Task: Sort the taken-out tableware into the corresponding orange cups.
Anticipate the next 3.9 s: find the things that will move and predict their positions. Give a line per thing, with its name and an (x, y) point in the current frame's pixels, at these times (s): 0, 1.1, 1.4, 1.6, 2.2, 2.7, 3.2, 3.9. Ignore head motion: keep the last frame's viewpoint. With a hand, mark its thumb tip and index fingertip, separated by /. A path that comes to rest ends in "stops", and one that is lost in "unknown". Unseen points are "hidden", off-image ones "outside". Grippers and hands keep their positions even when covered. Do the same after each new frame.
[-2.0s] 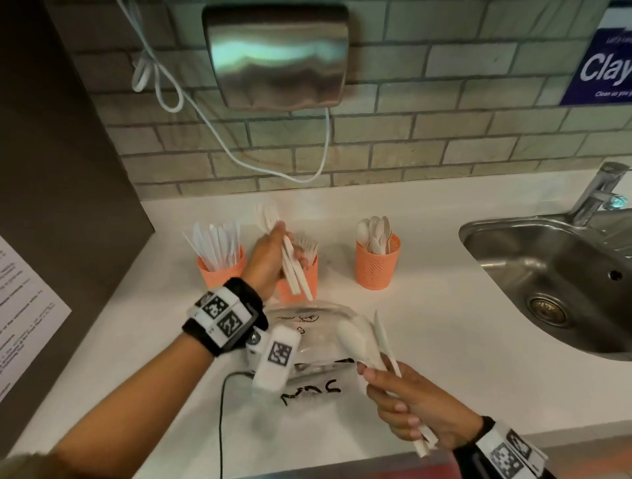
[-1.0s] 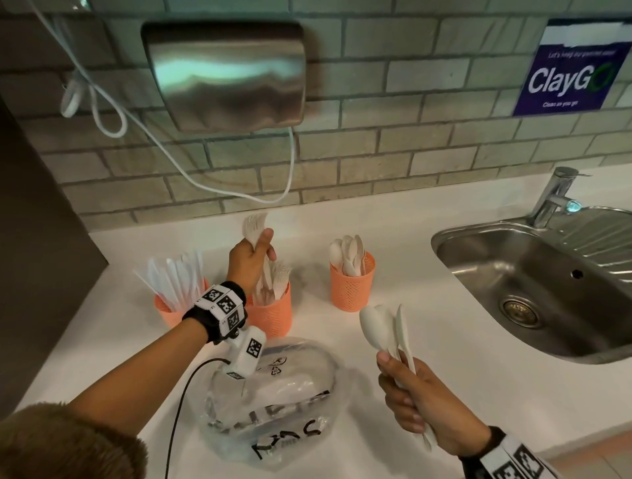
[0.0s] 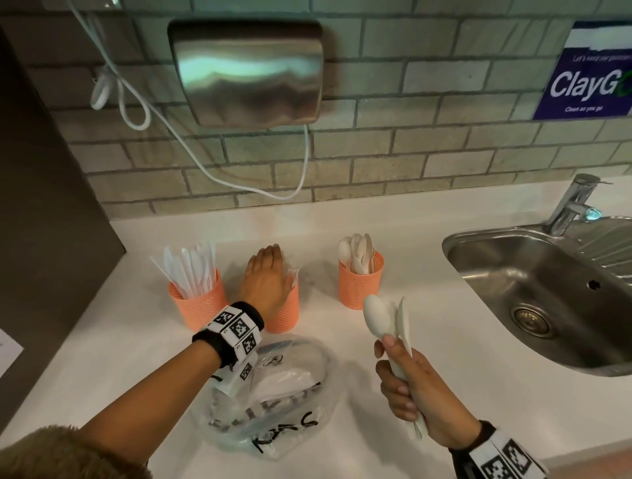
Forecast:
bunch of white plastic spoons: (395, 356) (408, 275) hidden hidden hidden hidden hidden hidden
left hand: (289, 271)/(274, 245) (231, 306)/(256, 300) unknown
right hand: (384, 336)/(379, 360) (401, 266)/(394, 271) unknown

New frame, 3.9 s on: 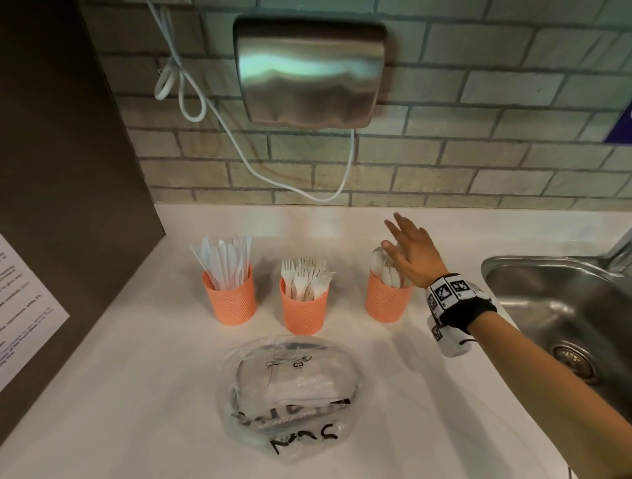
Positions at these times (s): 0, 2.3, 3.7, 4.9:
clear plastic bag with black lettering: (294, 395) (294, 395) (287, 401) (289, 412)
bunch of white plastic knives: hidden hidden (321, 365) (325, 407)
white plastic fork: hidden hidden (330, 367) (363, 433)
white plastic spoon: hidden hidden (329, 371) (352, 426)

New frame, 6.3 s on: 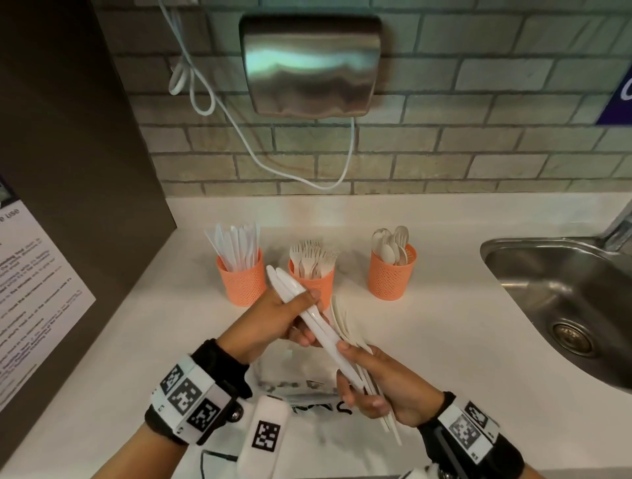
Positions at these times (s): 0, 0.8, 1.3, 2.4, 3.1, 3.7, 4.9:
bunch of white plastic knives: (311, 318) (238, 239) (247, 250) (238, 247) hidden hidden hidden
white plastic fork: (361, 365) (369, 333) (365, 336) (340, 306) (312, 248) (317, 259) hidden
white plastic spoon: (359, 363) (361, 331) (358, 333) (359, 321) (396, 325) (421, 331) hidden
left hand: (318, 290)/(323, 310) (243, 216)/(242, 231) (248, 246)/(244, 229) (338, 291)/(335, 297) (307, 226)/(309, 225) (296, 265)/(300, 262) unknown
right hand: (336, 342)/(317, 363) (367, 299)/(335, 327) (357, 312)/(331, 327) (352, 301)/(340, 315) (385, 306)/(372, 313) (407, 306)/(394, 299) unknown

